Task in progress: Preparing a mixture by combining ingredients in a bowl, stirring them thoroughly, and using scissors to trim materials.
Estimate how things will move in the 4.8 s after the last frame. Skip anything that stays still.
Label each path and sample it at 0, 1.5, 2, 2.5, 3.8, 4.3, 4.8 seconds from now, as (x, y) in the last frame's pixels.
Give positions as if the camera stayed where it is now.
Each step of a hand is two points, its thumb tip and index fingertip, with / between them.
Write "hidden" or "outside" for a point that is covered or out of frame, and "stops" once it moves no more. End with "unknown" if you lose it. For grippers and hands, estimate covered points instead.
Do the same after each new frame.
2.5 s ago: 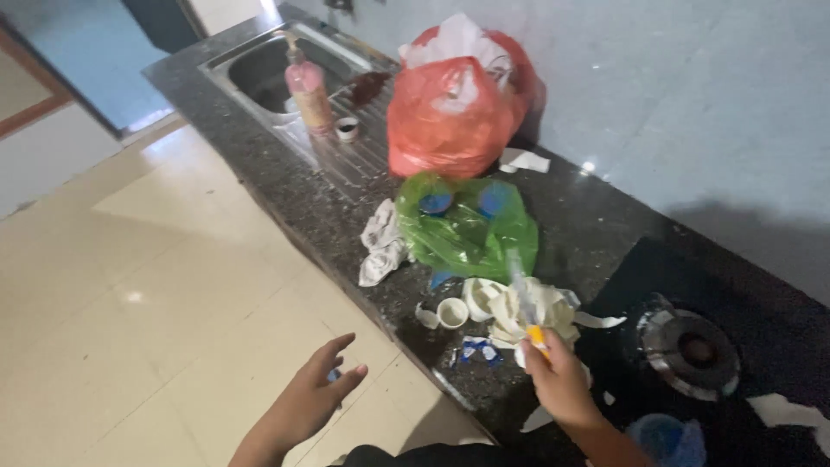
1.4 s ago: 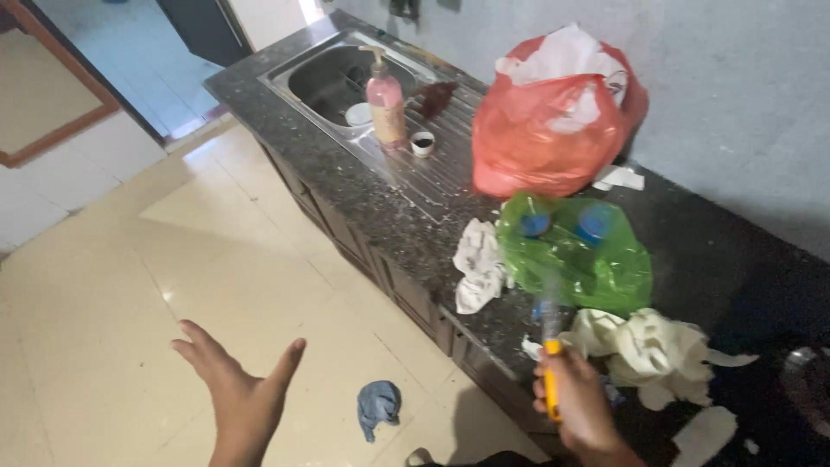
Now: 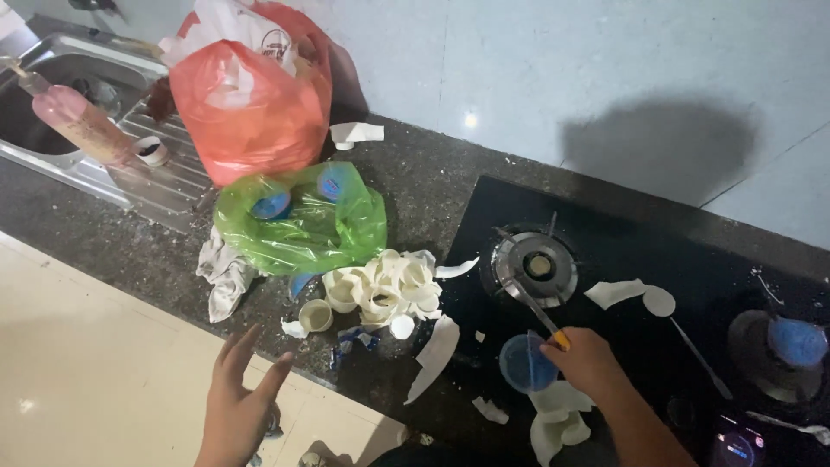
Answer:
yellow-handled knife: (542, 318) (544, 293) (531, 336) (513, 299) (469, 341) (457, 338) (451, 303)
clear plastic cup with blue residue: (527, 363) (527, 363) (507, 341) (484, 353) (368, 357) (371, 357) (405, 371)
left hand: (288, 355)/(262, 328) (266, 372)/(253, 349) (174, 387)/(167, 365) (388, 403)/(374, 335) (379, 416)/(351, 322) (383, 410)/(351, 325) (397, 446)/(390, 341)
right hand: (544, 349)/(545, 352) (536, 317)/(535, 301) (492, 334)/(537, 355) (495, 325)/(489, 322) (498, 354)/(490, 356) (478, 358)/(490, 355) (462, 360)/(449, 344)

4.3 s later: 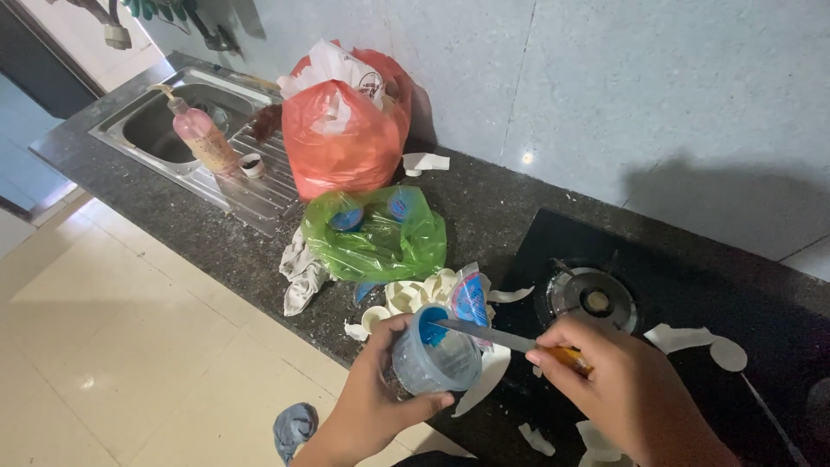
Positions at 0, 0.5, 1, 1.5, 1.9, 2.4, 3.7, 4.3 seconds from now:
yellow-handled knife: (519, 344) (512, 314) (526, 338) (594, 355) (517, 334) (445, 341) (141, 348) outside
clear plastic cup with blue residue: (437, 352) (465, 370) (499, 377) (571, 363) (572, 358) (572, 358) hidden hidden
left hand: (450, 394)/(424, 320) (464, 421)/(458, 336) (475, 436)/(465, 344) (393, 389)/(381, 346) (380, 382)/(366, 342) (306, 400)/(301, 369) outside outside
right hand: (538, 364)/(549, 363) (520, 367)/(507, 353) (527, 369)/(521, 366) (590, 357)/(615, 353) (529, 368)/(528, 358) (458, 365)/(455, 368) (143, 354)/(147, 352) outside

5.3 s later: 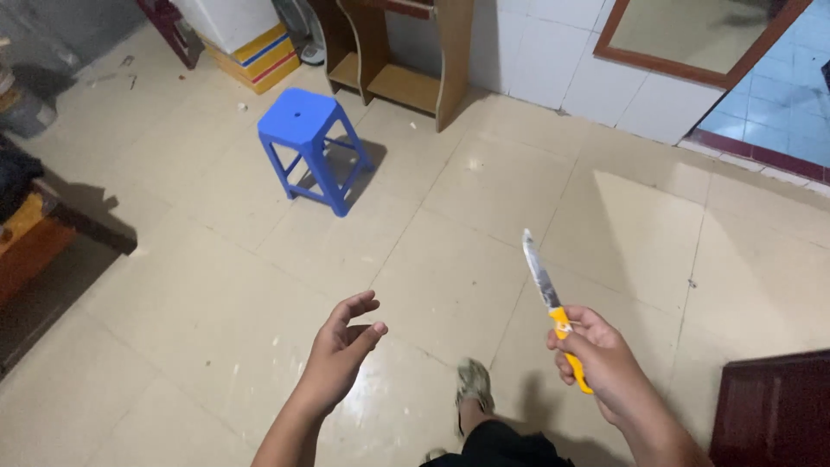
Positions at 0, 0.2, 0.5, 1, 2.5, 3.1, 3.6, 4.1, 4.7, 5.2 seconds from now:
yellow-handled knife: (556, 311) (573, 252) (575, 154) (549, 11) outside outside outside outside outside outside
left hand: (380, 327)/(375, 295) (392, 240)/(386, 222) (419, 139)/(412, 129) outside outside outside outside outside outside outside
right hand: (558, 340)/(556, 319) (572, 271)/(569, 259) (572, 170)/(570, 160) (545, 25)/(544, 18) outside outside outside outside outside outside

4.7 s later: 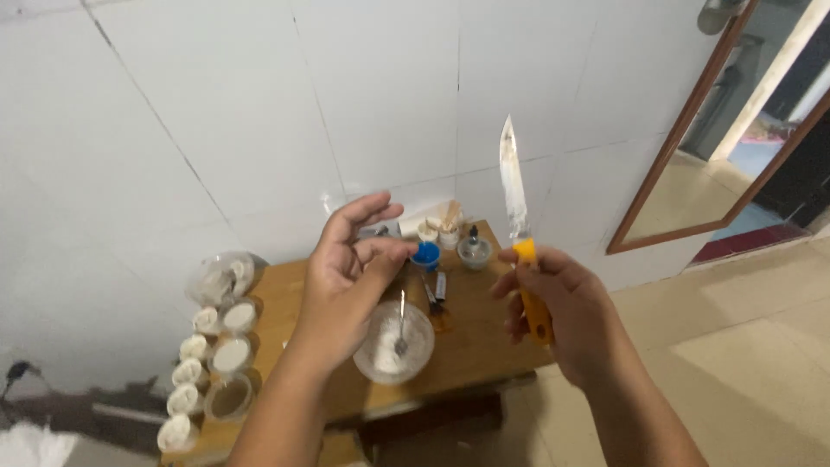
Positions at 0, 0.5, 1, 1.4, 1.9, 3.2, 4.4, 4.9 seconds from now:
yellow-handled knife: (523, 236) (483, 205) (393, 190) (392, 201) (403, 268) (408, 298) hidden (384, 305)
left hand: (401, 249)/(385, 198) (390, 221)/(383, 191) (342, 216)/(339, 198) (334, 248)/(335, 229) (348, 307)/(346, 289) (344, 332)/(318, 316) (355, 348)/(359, 311) (353, 345)/(361, 313)
right hand: (524, 262)/(500, 259) (496, 239)/(477, 238) (408, 224)/(393, 221) (413, 231)/(401, 233) (433, 282)/(430, 281) (434, 301)/(425, 299) (415, 288)/(406, 293) (422, 286)/(413, 293)

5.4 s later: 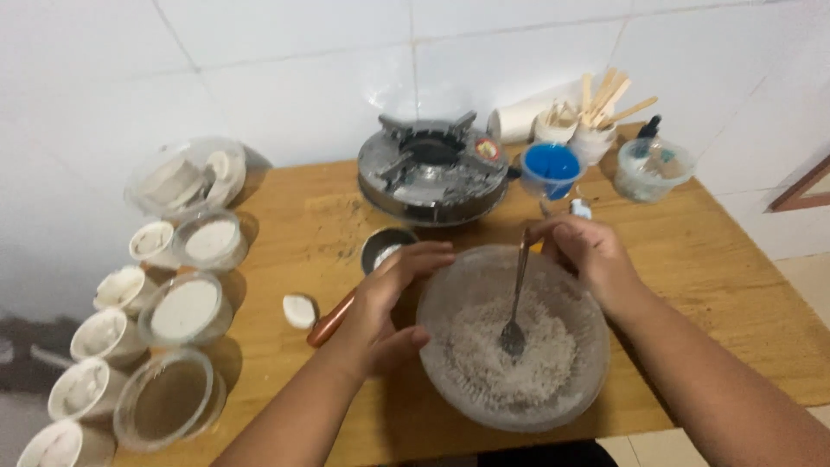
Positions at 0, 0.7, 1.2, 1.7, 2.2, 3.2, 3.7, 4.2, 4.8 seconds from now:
left hand: (427, 345)/(451, 256) (425, 329)/(443, 250) (414, 331)/(435, 267) (419, 323)/(440, 265) (424, 304)/(445, 255) (433, 316)/(444, 272) (422, 298)/(437, 276) (440, 272)/(442, 248) (445, 276)/(447, 261)
right hand: (560, 229)/(532, 235) (540, 225)/(522, 234) (557, 238)/(531, 256) (552, 230)/(530, 254) (543, 217)/(512, 238) (536, 265)/(522, 261) (528, 267)/(521, 257) (509, 238)/(499, 242) (508, 245)/(499, 245)

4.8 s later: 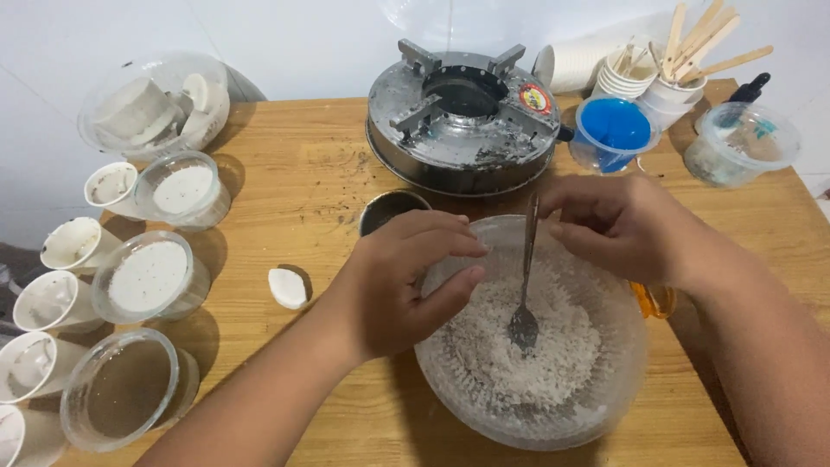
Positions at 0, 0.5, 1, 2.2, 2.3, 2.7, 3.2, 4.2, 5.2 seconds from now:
metal spoon: (527, 276) (527, 276) (527, 276) (549, 280) (537, 262) (508, 292) (534, 251) (564, 283) (540, 277)
left hand: (477, 274)/(480, 253) (474, 280)/(481, 262) (428, 252)/(447, 241) (432, 258)/(427, 244) (441, 271)/(435, 248) (427, 281)/(443, 244) (432, 284)/(445, 248) (421, 285)/(454, 230) (419, 288)/(452, 236)
right hand: (553, 230)/(540, 228) (558, 234)/(545, 228) (555, 227)/(543, 220) (572, 226)/(548, 243) (582, 214)/(560, 224) (554, 248)/(525, 273) (589, 199)/(557, 225) (567, 224)/(560, 267) (565, 221)/(542, 246)

